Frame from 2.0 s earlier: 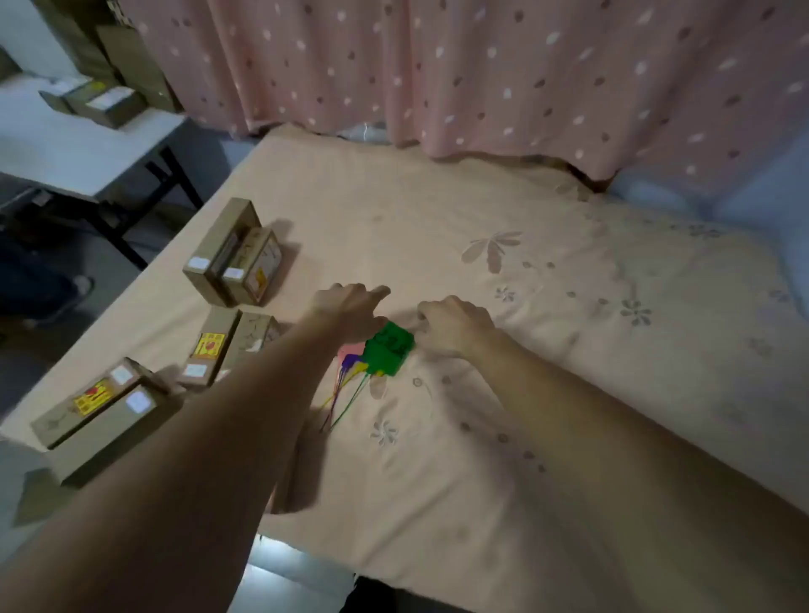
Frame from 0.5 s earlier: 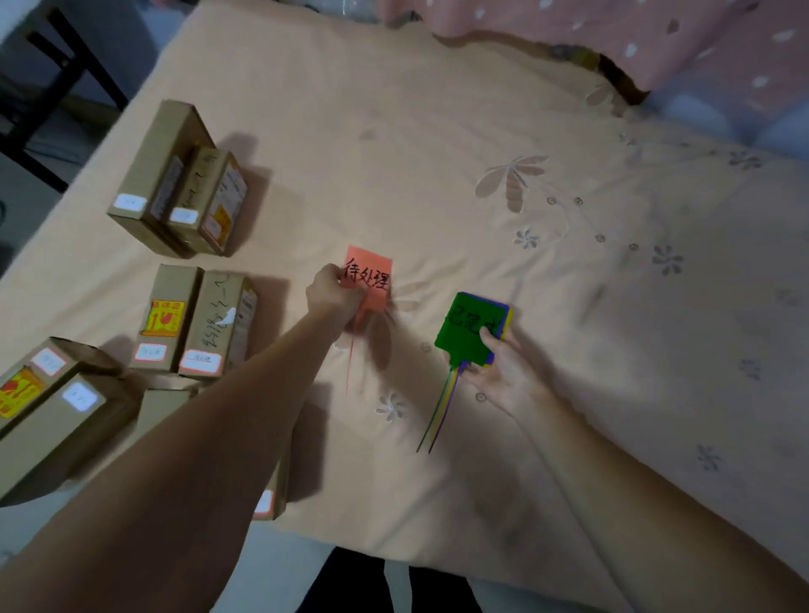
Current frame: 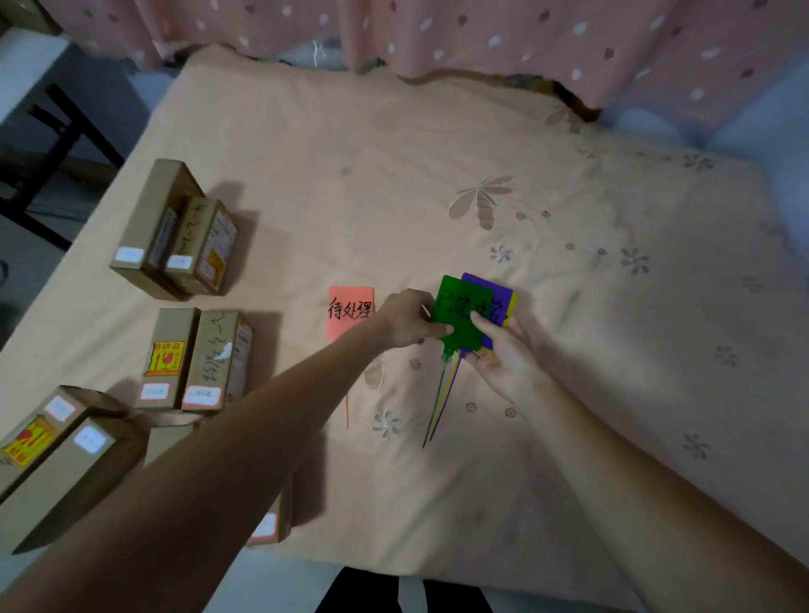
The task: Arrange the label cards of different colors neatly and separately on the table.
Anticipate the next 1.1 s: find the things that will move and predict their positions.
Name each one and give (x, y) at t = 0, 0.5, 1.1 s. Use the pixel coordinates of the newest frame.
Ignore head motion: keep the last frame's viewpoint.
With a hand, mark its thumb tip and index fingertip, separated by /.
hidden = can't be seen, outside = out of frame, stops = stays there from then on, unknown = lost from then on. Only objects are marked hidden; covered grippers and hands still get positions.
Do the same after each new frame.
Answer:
green label tag: (461, 313) (462, 321) (510, 330)
blue-purple label tag: (493, 301) (591, 402) (675, 351)
yellow label tag: (513, 305) (631, 407) (736, 366)
left hand: (450, 331)/(436, 324) (456, 340)/(438, 328) (642, 365)/(637, 362)
right hand: (467, 319)/(475, 306) (583, 406)/(581, 393) (675, 356)/(673, 351)

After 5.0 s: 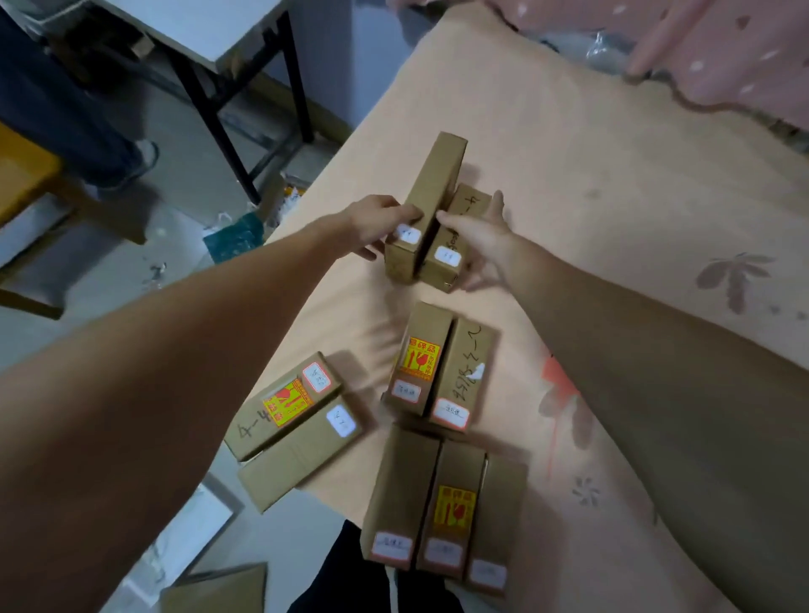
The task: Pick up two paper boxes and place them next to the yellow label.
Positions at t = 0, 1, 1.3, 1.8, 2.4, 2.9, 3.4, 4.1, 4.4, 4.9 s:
pair of tall and short cardboard boxes: (439, 217) outside outside hidden hidden outside outside outside outside outside
left hand: (417, 212)/(407, 226) outside unknown
right hand: (433, 219)/(481, 206) outside unknown

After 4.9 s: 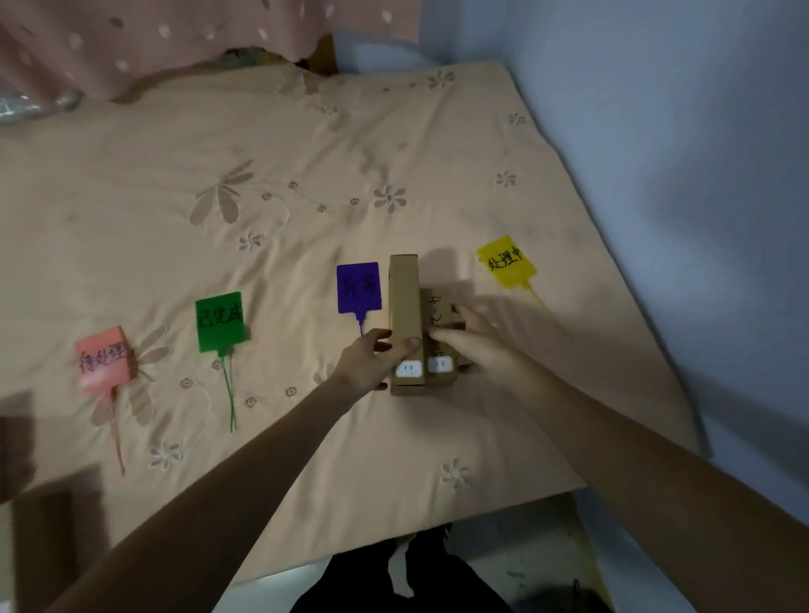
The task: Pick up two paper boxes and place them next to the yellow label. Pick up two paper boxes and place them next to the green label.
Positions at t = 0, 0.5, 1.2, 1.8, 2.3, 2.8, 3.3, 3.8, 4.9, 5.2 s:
pair of cardboard boxes marked 2-3: outside outside outside outside outside outside outside outside outside (120, 430)
left hand: (417, 336)/(396, 334) (302, 321)/(297, 326) outside outside outside outside outside outside outside (64, 445)/(77, 395)
right hand: (425, 328)/(439, 312) (395, 259)/(387, 242) outside outside outside outside outside outside outside (111, 429)/(137, 408)

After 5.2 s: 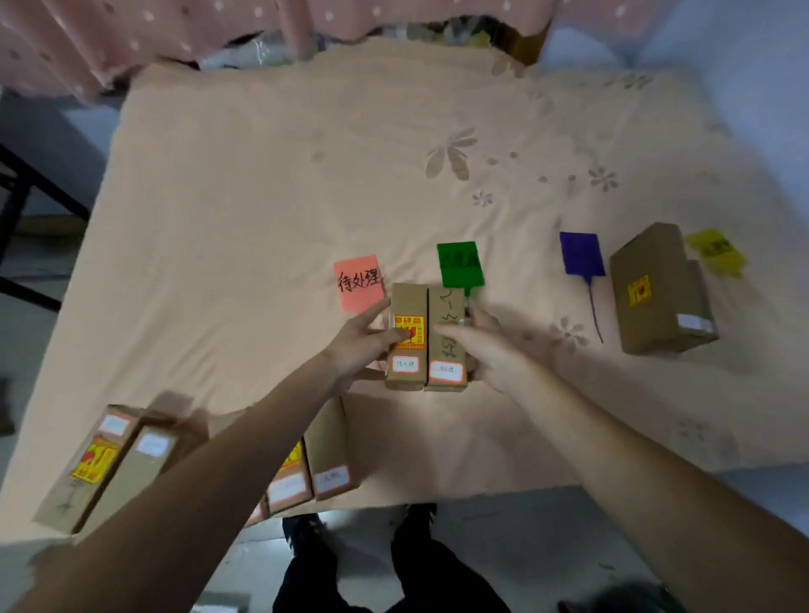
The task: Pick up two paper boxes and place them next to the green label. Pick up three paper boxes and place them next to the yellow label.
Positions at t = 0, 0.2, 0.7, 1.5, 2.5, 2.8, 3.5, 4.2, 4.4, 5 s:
set of three cardboard boxes: (301, 461) (301, 461) (301, 461) (287, 451) (216, 316) (38, 190) (38, 215) outside outside outside
left hand: (410, 335)/(395, 299) (407, 345)/(393, 314) (346, 313)/(336, 289) (206, 464)/(185, 430) (148, 355)/(82, 272) outside outside (784, 392)/(749, 180) outside outside
right hand: (434, 332)/(442, 319) (430, 328)/(437, 313) (440, 302)/(459, 270) (305, 441)/(322, 415) (241, 327)/(247, 273) (106, 210)/(108, 96) (88, 235)/(117, 96) outside outside outside

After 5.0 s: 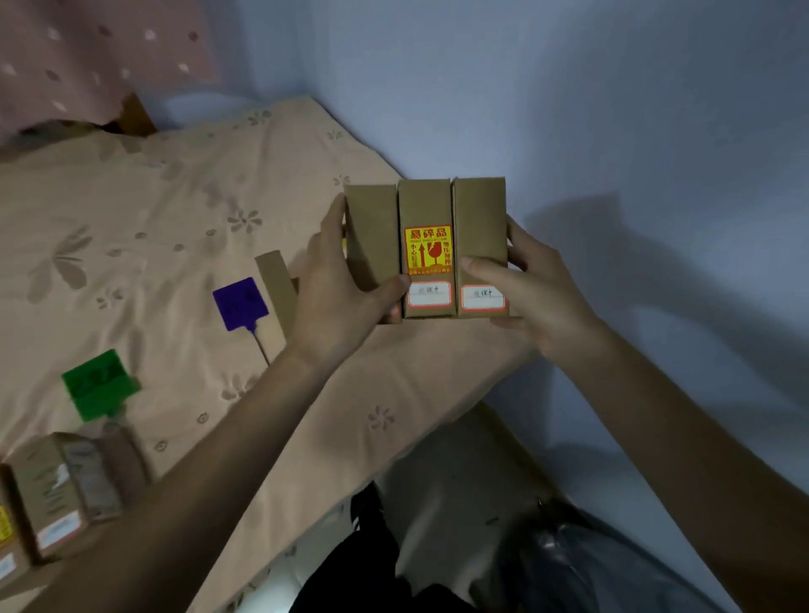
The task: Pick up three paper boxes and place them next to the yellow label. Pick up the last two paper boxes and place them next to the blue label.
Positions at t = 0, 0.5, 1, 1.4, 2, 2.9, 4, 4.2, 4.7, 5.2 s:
set of three cardboard boxes: (427, 249) (445, 290) (454, 293) (461, 318) (463, 308) hidden hidden hidden hidden hidden
left hand: (410, 278)/(342, 195) (440, 289)/(383, 247) (461, 288)/(403, 259) (472, 308)/(413, 287) (469, 302)/(416, 287) outside outside outside outside outside
right hand: (465, 259)/(474, 214) (469, 275)/(469, 234) (486, 269)/(482, 240) (490, 292)/(481, 276) (488, 274)/(481, 263) outside outside outside outside outside

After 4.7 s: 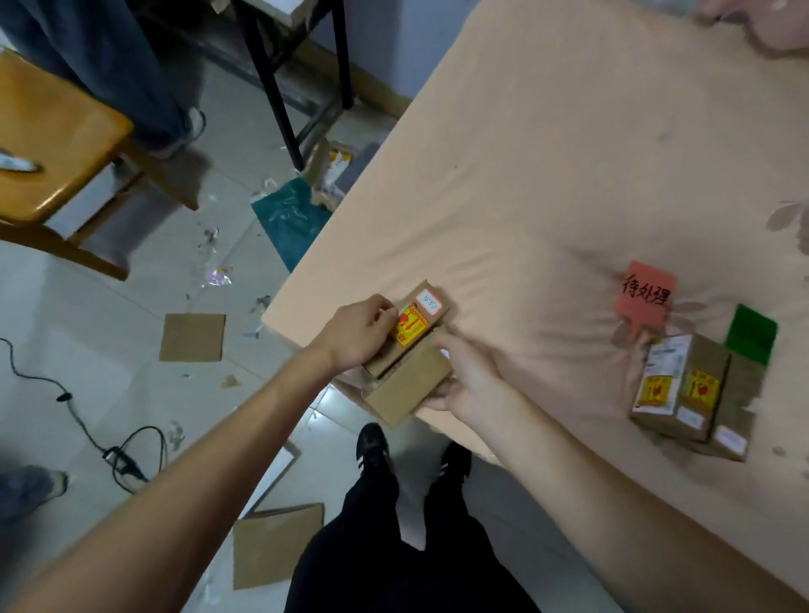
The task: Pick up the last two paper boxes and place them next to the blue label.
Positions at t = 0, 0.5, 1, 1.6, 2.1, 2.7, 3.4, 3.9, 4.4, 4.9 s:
pair of cardboard boxes marked 4-4: (407, 353) (482, 267) (570, 272) (641, 298) (653, 286) (719, 234) (713, 304) outside outside outside
left hand: (393, 311)/(390, 315) (459, 253)/(433, 227) (558, 280)/(521, 192) (575, 403)/(638, 237) (672, 458)/(543, 263) (764, 183)/(691, 122) (721, 225)/(690, 219) outside outside outside
right hand: (424, 348)/(432, 338) (565, 210)/(536, 215) (624, 246)/(646, 177) (737, 214)/(637, 244) (787, 276)/(706, 318) outside (789, 337)/(802, 272) outside outside outside

